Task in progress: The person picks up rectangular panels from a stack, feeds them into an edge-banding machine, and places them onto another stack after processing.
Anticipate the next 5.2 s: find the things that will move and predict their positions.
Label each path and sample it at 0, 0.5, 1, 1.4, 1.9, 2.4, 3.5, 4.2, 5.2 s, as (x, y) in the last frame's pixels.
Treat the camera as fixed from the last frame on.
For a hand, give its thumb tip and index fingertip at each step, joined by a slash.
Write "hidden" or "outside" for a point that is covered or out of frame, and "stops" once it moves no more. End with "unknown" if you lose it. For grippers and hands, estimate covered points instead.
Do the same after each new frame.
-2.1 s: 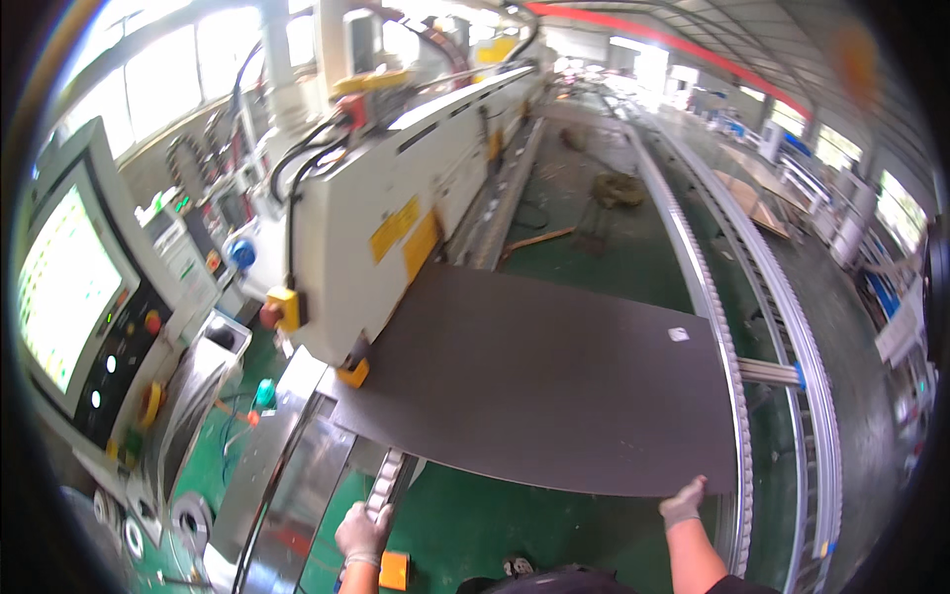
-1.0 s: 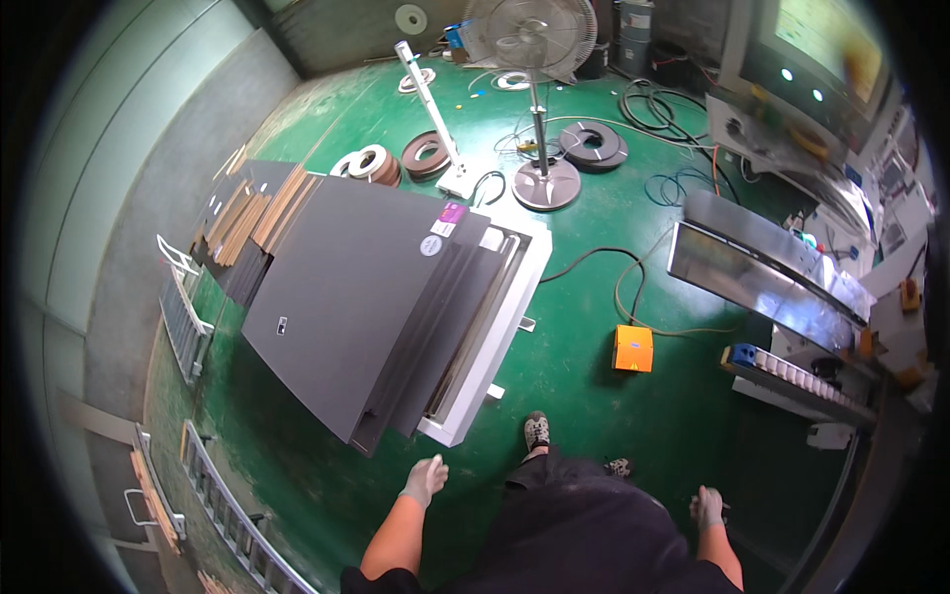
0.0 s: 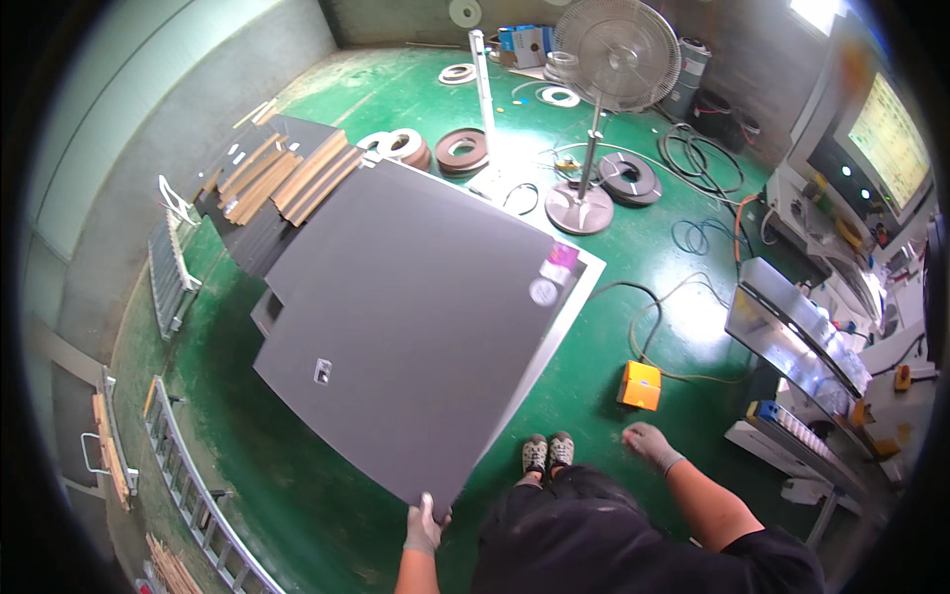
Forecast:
large dark gray panel with purple sticker: (416, 319) (411, 386) (462, 374) (619, 369) (700, 431) (672, 428) (722, 435) (768, 480) (829, 500)
left hand: (424, 493)/(430, 496) (339, 502)/(361, 496) (319, 436)/(337, 437) (480, 379)/(484, 386) (583, 397)/(571, 399) (482, 397)/(484, 407) (574, 444)/(562, 446) (672, 494)/(648, 506) (744, 432)/(757, 405)
right hand: (624, 433)/(625, 435) (571, 339)/(585, 338) (628, 420)/(627, 435) (693, 484)/(675, 490) (711, 540)/(692, 542) (708, 577)/(697, 572) (648, 546)/(632, 533) (724, 569)/(719, 556) outside/(730, 581)

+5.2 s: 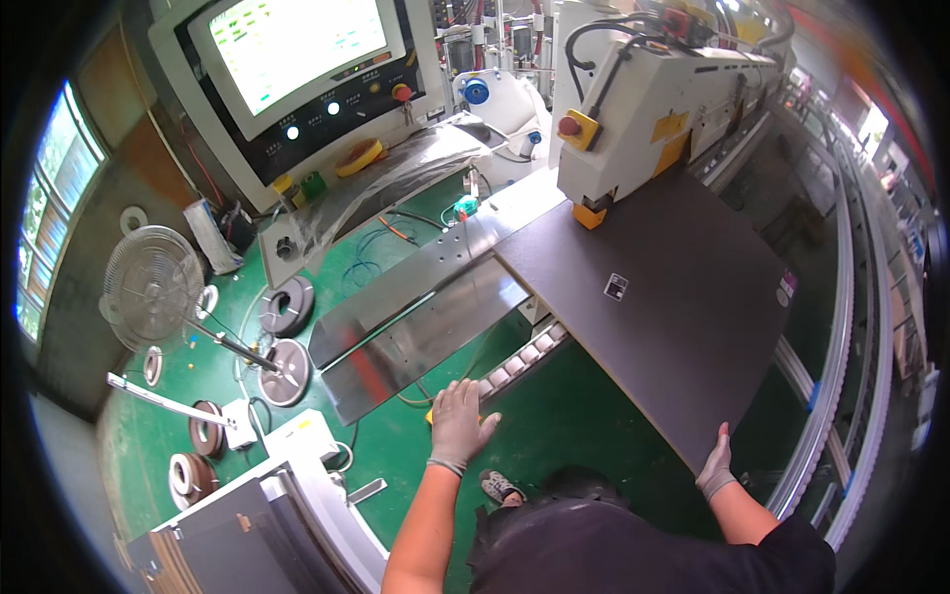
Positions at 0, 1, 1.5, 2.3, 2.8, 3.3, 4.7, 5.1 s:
large dark gray panel with purple sticker: (675, 304) (737, 257) hidden hidden hidden hidden hidden hidden
notched dark gray panel with white label: (230, 552) (230, 552) (230, 552) (230, 552) (230, 552) (233, 577) outside (379, 543)
left hand: (497, 415)/(477, 386) (494, 417)/(486, 401) (507, 412)/(479, 400) (477, 543)/(474, 541) outside outside outside outside
right hand: (729, 421)/(704, 421) (789, 368)/(776, 387) (641, 366)/(642, 355) (577, 429)/(582, 431) (531, 447)/(541, 447) (302, 520)/(301, 509) (422, 567)/(432, 559) (533, 537)/(531, 527)

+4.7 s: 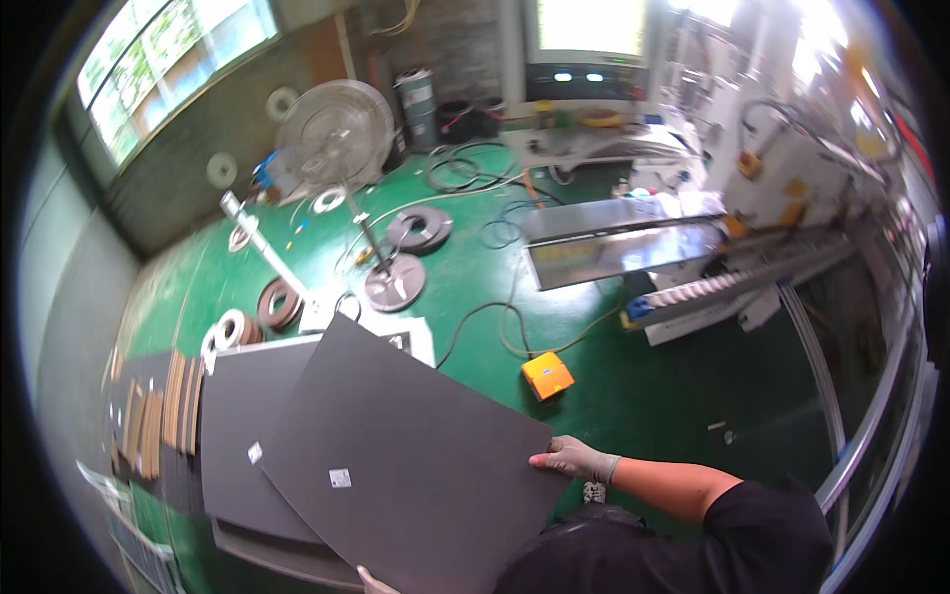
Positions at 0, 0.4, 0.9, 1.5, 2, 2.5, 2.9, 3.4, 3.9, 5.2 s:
notched dark gray panel with white label: (408, 460) (528, 398) (616, 377) (663, 364) (702, 347) (755, 335) (792, 331) (804, 308) hidden hidden
notched dark gray panel with white label: (260, 423) (260, 423) (260, 423) (260, 423) (260, 423) (260, 423) (260, 423) (260, 423) (274, 462) (311, 501)
left hand: (359, 566)/(374, 555) (407, 511)/(406, 501) (469, 436)/(478, 445) (534, 411)/(557, 414) (593, 389)/(615, 396) (669, 363)/(683, 373) (643, 381)/(638, 389) (436, 525)/(434, 519) (362, 546)/(376, 545) (405, 548)/(416, 550)
right hand: (535, 456)/(534, 460) (641, 455)/(631, 456) (693, 461)/(683, 467) (596, 512)/(580, 508) (652, 478)/(638, 471) (719, 441)/(704, 434) (768, 410)/(759, 411) (632, 459)/(625, 464) (619, 453)/(622, 448) (542, 484)/(547, 478)

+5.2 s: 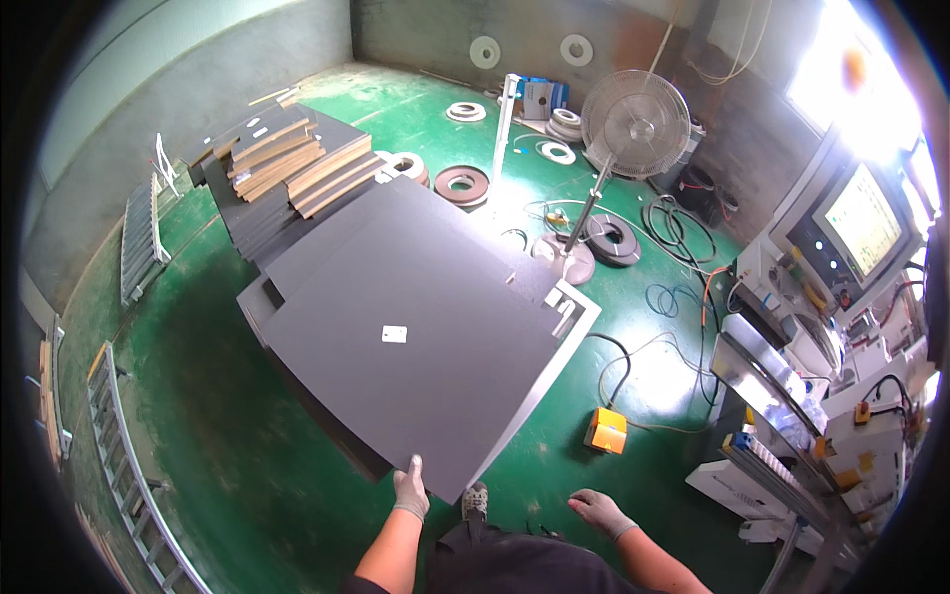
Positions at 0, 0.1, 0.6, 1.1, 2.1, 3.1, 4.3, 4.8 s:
notched dark gray panel with white label: (416, 356) (418, 363) (403, 427) (533, 417) (760, 488) (815, 520) (818, 533) (818, 533)
notched dark gray panel with white label: (401, 230) (401, 230) (401, 230) (401, 230) (401, 230) (401, 230) (401, 230) (436, 306)
left hand: (413, 455)/(413, 463) (413, 468)/(411, 475) (334, 519)/(334, 526) (363, 478)/(369, 485) (535, 437)/(525, 441) (669, 514)/(653, 526) (427, 434)/(427, 453) (376, 419)/(379, 426)
right hand: (571, 500)/(573, 499) (566, 482)/(568, 478) (511, 419)/(517, 423) (605, 435)/(601, 448) (668, 569)/(658, 563) (662, 573)/(657, 563) (697, 548)/(688, 555) (637, 584)/(634, 588)

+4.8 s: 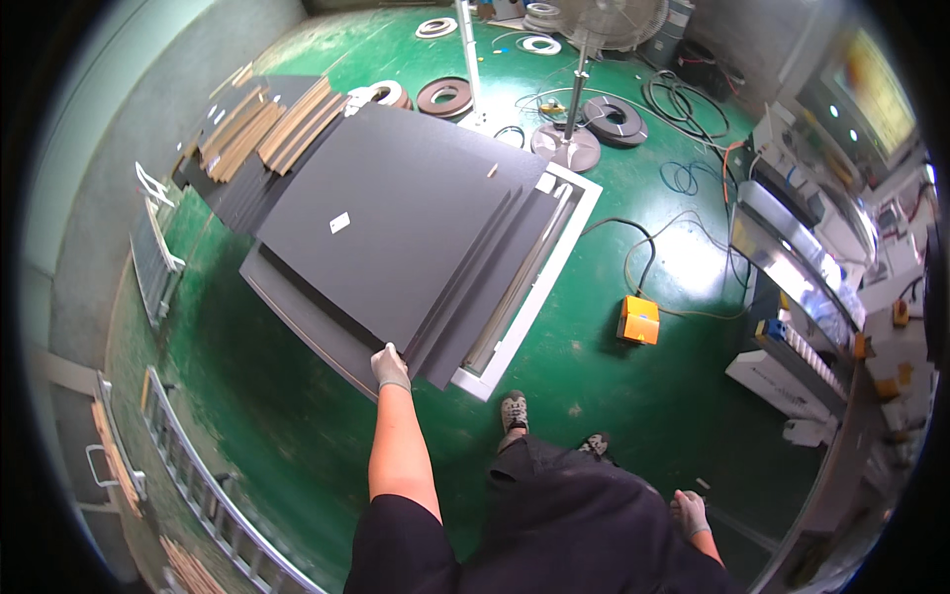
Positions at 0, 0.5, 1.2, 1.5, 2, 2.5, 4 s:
notched dark gray panel with white label: (389, 215) (388, 223) (398, 250) (391, 276) (391, 266) (411, 276) (693, 340)
left hand: (389, 345)/(393, 352) (438, 346)/(436, 349) (424, 397)/(432, 400) (394, 417)/(401, 418) (408, 400)/(415, 416) (418, 418)/(424, 422) (519, 296)/(504, 312)
right hand: (676, 492)/(674, 497) (641, 471)/(641, 474) (604, 375)/(599, 383) (528, 322)/(542, 317) (531, 249)/(534, 253) (572, 288)/(572, 296) (715, 437)/(698, 451)

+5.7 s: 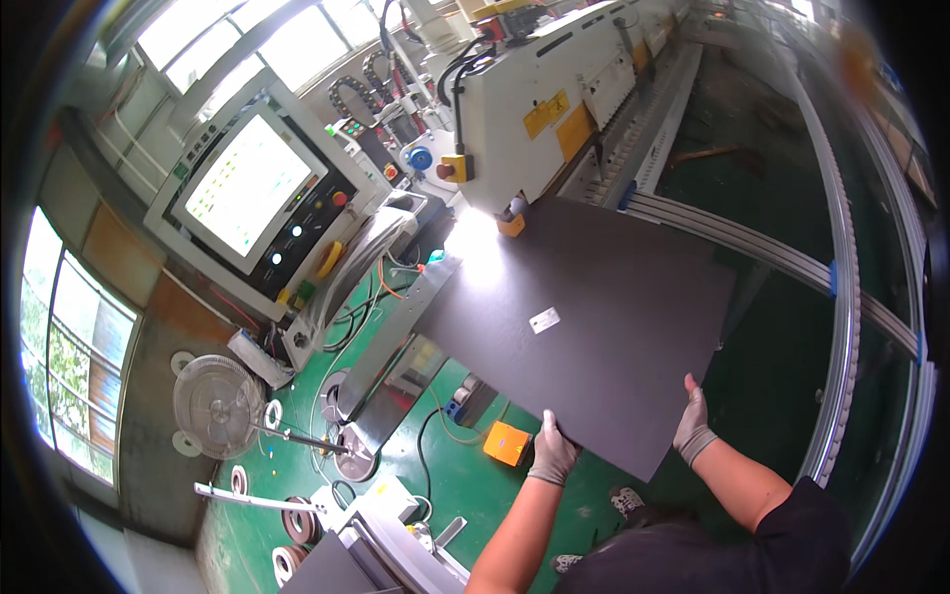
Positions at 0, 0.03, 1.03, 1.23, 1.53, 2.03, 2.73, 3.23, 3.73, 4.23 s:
notched dark gray panel with white label: (594, 319) (598, 315) (606, 282) (606, 282) (606, 282) (606, 282) (606, 282) (606, 282) (606, 282) hidden
notched dark gray panel with purple sticker: outside outside outside outside outside outside outside outside (440, 526) (500, 469)
left hand: (540, 415)/(563, 409) (541, 409)/(564, 405) outside outside outside outside outside outside outside (448, 578)/(468, 570)
right hand: (686, 374)/(659, 379) (692, 367)/(664, 371) (580, 519)/(583, 514) (586, 535)/(589, 526) (538, 514)/(548, 508) (456, 574)/(454, 565) (453, 573)/(476, 561) (526, 521)/(551, 522) (603, 473)/(619, 475) (673, 436)/(668, 441)

